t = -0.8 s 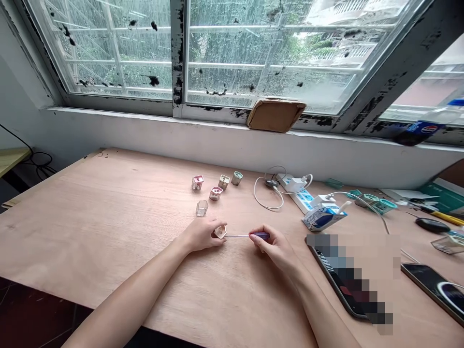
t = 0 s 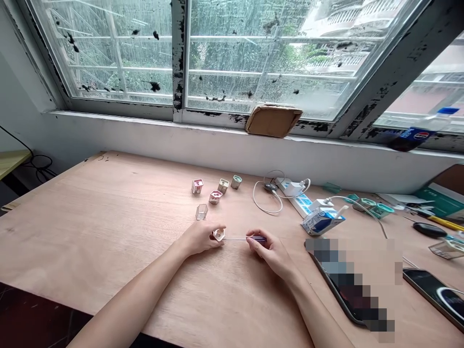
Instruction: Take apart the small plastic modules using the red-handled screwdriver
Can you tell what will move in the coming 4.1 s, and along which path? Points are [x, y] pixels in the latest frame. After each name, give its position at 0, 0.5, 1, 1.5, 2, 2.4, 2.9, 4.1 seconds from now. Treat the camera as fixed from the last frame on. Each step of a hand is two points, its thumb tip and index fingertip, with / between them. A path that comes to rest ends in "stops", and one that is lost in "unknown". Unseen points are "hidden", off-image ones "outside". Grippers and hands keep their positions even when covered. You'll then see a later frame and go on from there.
left hand: [221, 244]/[226, 228] [221, 243]/[226, 227] [221, 242]/[226, 227] [219, 241]/[226, 226] [213, 241]/[225, 231] [212, 241]/[224, 231] [213, 240]/[223, 232] [214, 237]/[221, 228]

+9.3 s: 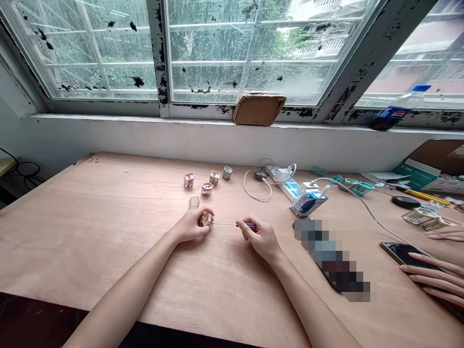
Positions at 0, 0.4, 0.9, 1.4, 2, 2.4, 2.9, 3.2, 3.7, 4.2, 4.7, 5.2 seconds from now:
red-handled screwdriver: [236, 224] [238, 224] [249, 214] stops
beige plastic module: [207, 219] [206, 219] [208, 219] [200, 204] [190, 192] [191, 197] [193, 201] [193, 201] [194, 200] [195, 204] [193, 204] [193, 207]
left hand: [206, 228]/[214, 219] [207, 226]/[214, 218] [213, 225]/[213, 214] [206, 212]/[203, 194] [196, 199]/[198, 188] [194, 204]/[201, 194] [195, 208]/[202, 197] [197, 209]/[201, 198] [199, 209]/[203, 196] [200, 197]/[202, 198] [195, 195]/[198, 194] [190, 211]/[195, 198]
right hand: [237, 221]/[241, 230] [239, 219]/[241, 229] [255, 208]/[250, 218] stops

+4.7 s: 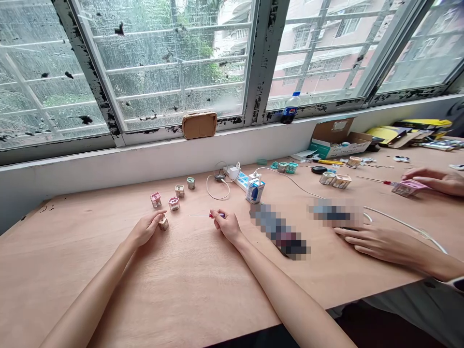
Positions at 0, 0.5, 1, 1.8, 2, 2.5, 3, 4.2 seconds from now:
red-handled screwdriver: [210, 215] [210, 215] [220, 208] [225, 205] [225, 205] [222, 206] [221, 206] [203, 220]
beige plastic module: [163, 223] [163, 226] [183, 222] [198, 199] stops
clear hexagonal plastic cover: [164, 226] [165, 229] [185, 225] [198, 202] stops
green plastic module: [191, 182] [191, 182] [191, 182] [191, 182] [191, 182] [191, 182] [194, 183] [173, 231]
clear hexagonal plastic cover: [191, 186] [191, 186] [191, 186] [191, 186] [191, 186] [191, 186] [194, 185] [172, 235]
left hand: [161, 214]/[167, 212] [160, 231]/[163, 217] [182, 226]/[184, 215] [196, 200]/[195, 188] [188, 194]/[192, 184] [189, 183]/[197, 177] [195, 185]/[197, 183] [176, 237]/[175, 217]
right hand: [211, 209]/[213, 219] [210, 210]/[213, 220] [220, 202]/[220, 212] [226, 199]/[222, 208] [226, 199]/[223, 208] [223, 201]/[221, 210] [222, 202]/[220, 211] [208, 219]/[206, 218]

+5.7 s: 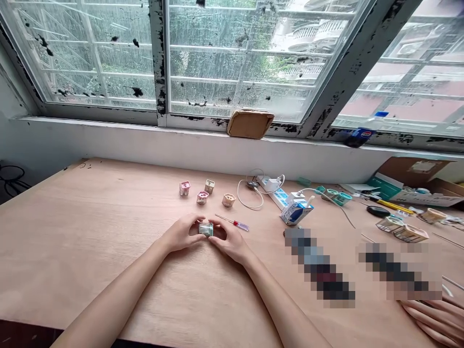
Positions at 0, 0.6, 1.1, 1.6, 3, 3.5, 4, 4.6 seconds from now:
green plastic module: [207, 229] [209, 227] [213, 227] [216, 228] [216, 230] [211, 239] [209, 239] [202, 228]
clear hexagonal plastic cover: [203, 229] [202, 225] [201, 223] [197, 216] [187, 210] stops
left hand: [205, 237]/[207, 220] [201, 232]/[205, 221] [199, 226]/[203, 215] [196, 216]/[196, 209] [191, 216]/[188, 208] [187, 214]/[188, 202] [209, 238]/[207, 228] [204, 231]/[208, 226]
right hand: [210, 236]/[207, 221] [213, 236]/[210, 220] [218, 233]/[211, 219] [214, 233]/[214, 223] [215, 232]/[215, 223] [223, 234]/[216, 227] [212, 242]/[211, 245] [213, 233]/[209, 227]

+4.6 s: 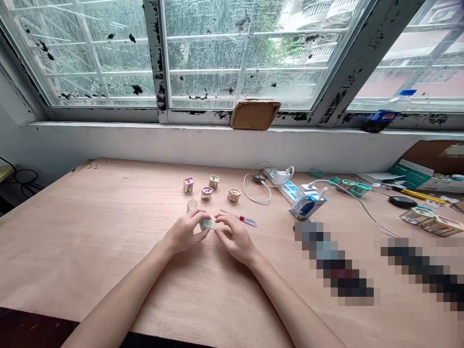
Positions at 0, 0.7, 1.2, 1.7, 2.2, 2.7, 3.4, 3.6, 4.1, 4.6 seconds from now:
green plastic module: [207, 224] [197, 214] [197, 216] [201, 218] [202, 218] [206, 224] stops
small clear plastic insert: [211, 226] [214, 227] [213, 235] [213, 234] [215, 236] [217, 225] [216, 227] stops
left hand: [208, 227]/[212, 222] [198, 217]/[201, 210] [200, 218]/[204, 209] [201, 222]/[204, 212] [202, 221]/[206, 211] [206, 228]/[211, 217] [209, 232]/[211, 222] [209, 233]/[212, 223] stops
right hand: [218, 229]/[213, 223] [216, 229]/[212, 223] [214, 238]/[207, 230] [215, 230]/[208, 228] [215, 241]/[212, 234] [217, 229]/[211, 217] [216, 231]/[210, 218] stops

